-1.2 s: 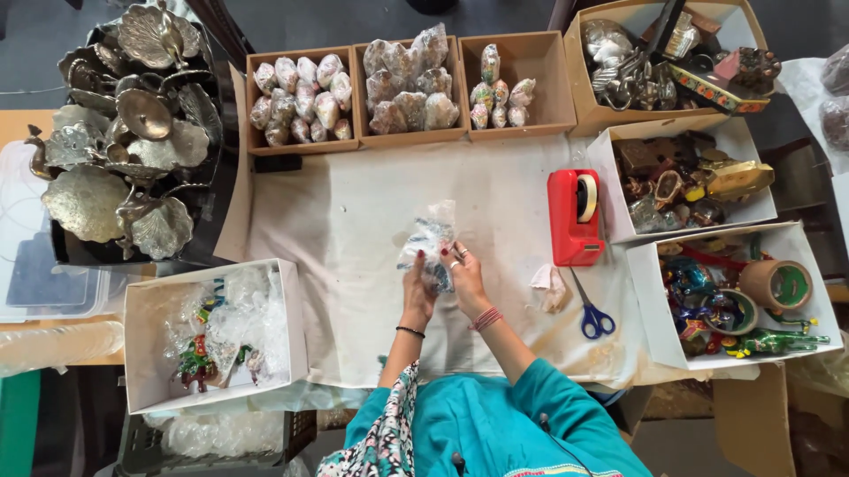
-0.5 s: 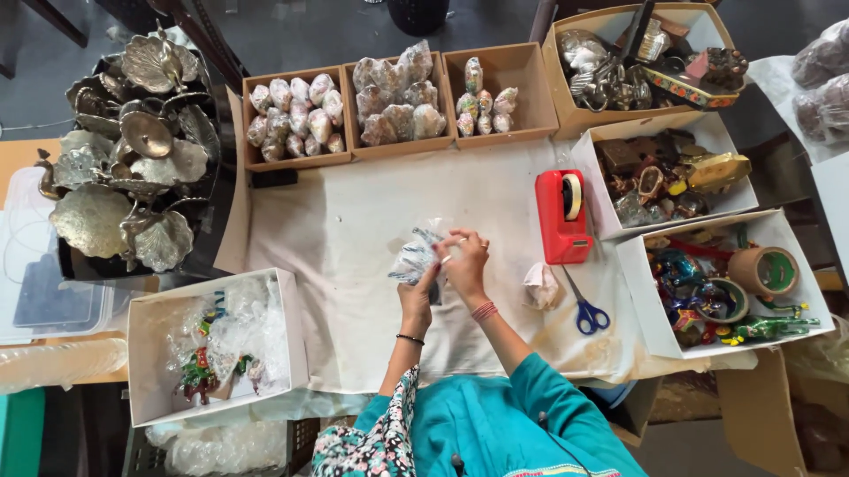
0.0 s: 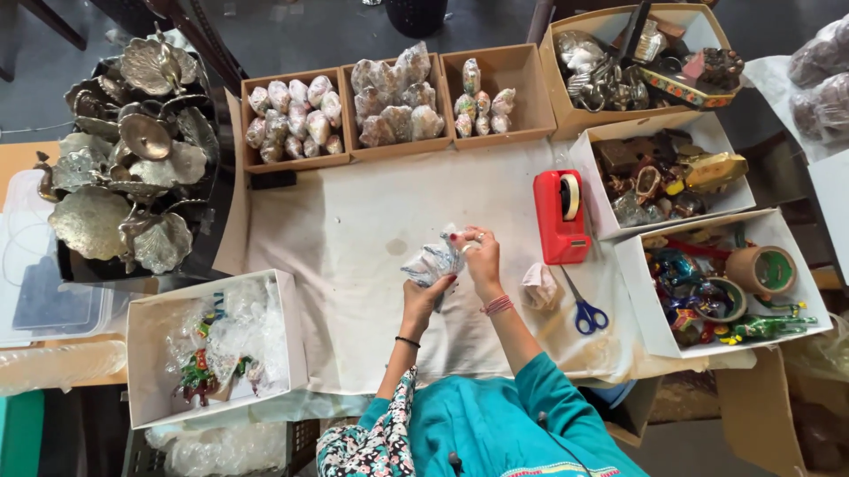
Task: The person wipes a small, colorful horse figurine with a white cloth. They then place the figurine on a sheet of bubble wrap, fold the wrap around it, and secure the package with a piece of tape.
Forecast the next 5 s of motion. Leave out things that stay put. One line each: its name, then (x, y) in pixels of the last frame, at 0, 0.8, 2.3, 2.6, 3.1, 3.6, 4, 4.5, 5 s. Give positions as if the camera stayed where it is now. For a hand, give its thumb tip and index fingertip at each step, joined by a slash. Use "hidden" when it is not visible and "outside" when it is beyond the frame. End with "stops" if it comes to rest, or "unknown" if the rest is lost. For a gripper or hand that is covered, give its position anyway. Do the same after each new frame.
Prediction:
left hand: (450, 277)/(445, 267) (455, 279)/(453, 271) (430, 269)/(438, 265) (430, 270)/(442, 264) (430, 272)/(445, 265) (436, 265)/(433, 263) stops
right hand: (456, 235)/(457, 238) (474, 232)/(472, 235) (453, 256)/(455, 254) (468, 244)/(467, 241) (469, 249)/(467, 237) (444, 254)/(448, 255) (444, 253)/(444, 252) (455, 248)/(458, 237) (448, 248)/(447, 241)

